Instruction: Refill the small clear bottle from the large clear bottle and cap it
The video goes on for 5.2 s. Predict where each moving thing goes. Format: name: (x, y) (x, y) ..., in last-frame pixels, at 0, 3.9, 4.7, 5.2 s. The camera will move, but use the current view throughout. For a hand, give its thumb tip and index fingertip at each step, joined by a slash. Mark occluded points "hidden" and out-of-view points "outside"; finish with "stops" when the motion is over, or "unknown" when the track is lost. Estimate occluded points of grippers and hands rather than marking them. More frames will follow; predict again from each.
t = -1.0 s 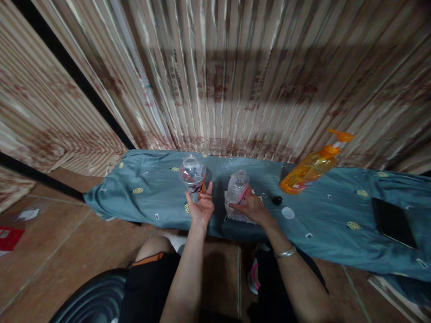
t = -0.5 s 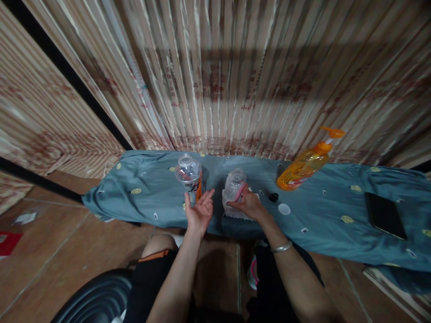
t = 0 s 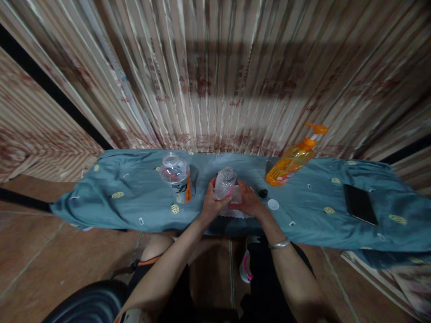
black bottle cap: (263, 193) (263, 193) (264, 187) (224, 172)
white tissue: (233, 208) (233, 194) (246, 201) (246, 201)
left hand: (231, 197)/(218, 179) (228, 200)/(223, 187) stops
right hand: (229, 207)/(236, 181) (232, 184)/(228, 193) (263, 190)/(261, 183) (228, 178)/(220, 176)

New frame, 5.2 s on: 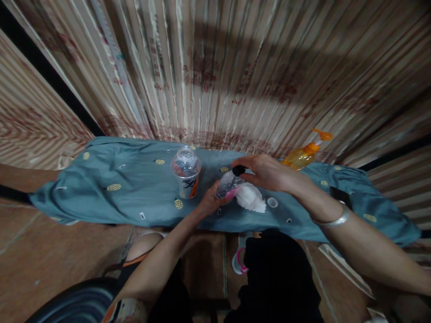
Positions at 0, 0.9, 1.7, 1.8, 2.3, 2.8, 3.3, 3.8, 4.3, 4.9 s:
right hand: (241, 175)/(232, 173) (243, 173)/(234, 172) (240, 179)/(235, 177) (241, 178)/(235, 178) (235, 177)/(238, 176) (233, 175)/(238, 170) (233, 176)/(236, 172) (235, 180)/(234, 174) (231, 176)/(242, 174) (233, 177)/(235, 175)

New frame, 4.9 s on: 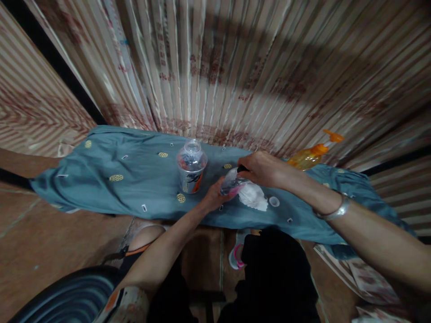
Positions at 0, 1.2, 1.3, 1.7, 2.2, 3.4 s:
small clear bottle with pink label: (232, 184) (238, 181) (238, 182) (241, 184) (238, 178) (243, 177)
black bottle cap: (242, 169) (243, 167) (244, 167) (248, 169) (240, 163) (248, 162)
white tissue: (253, 196) (256, 163) (260, 168) (257, 175) (253, 183) (259, 180)
right hand: (238, 173)/(240, 171) (255, 171)/(241, 169) (253, 175)/(244, 170) unknown

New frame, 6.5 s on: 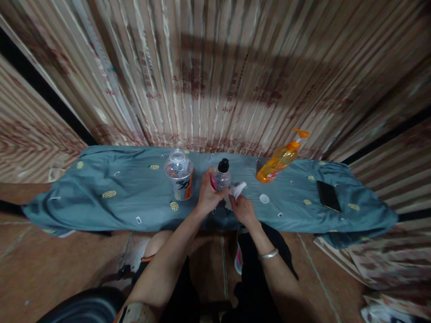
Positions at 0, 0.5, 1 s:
small clear bottle with pink label: (222, 181) (221, 176) (244, 173)
black bottle cap: (224, 165) (222, 159) (264, 155)
white tissue: (237, 190) (227, 194) (237, 207)
left hand: (228, 189)/(217, 170) (226, 186)/(213, 166) (240, 191)/(227, 168)
right hand: (227, 195)/(228, 200) (214, 198)/(228, 172) (225, 185)/(232, 178)

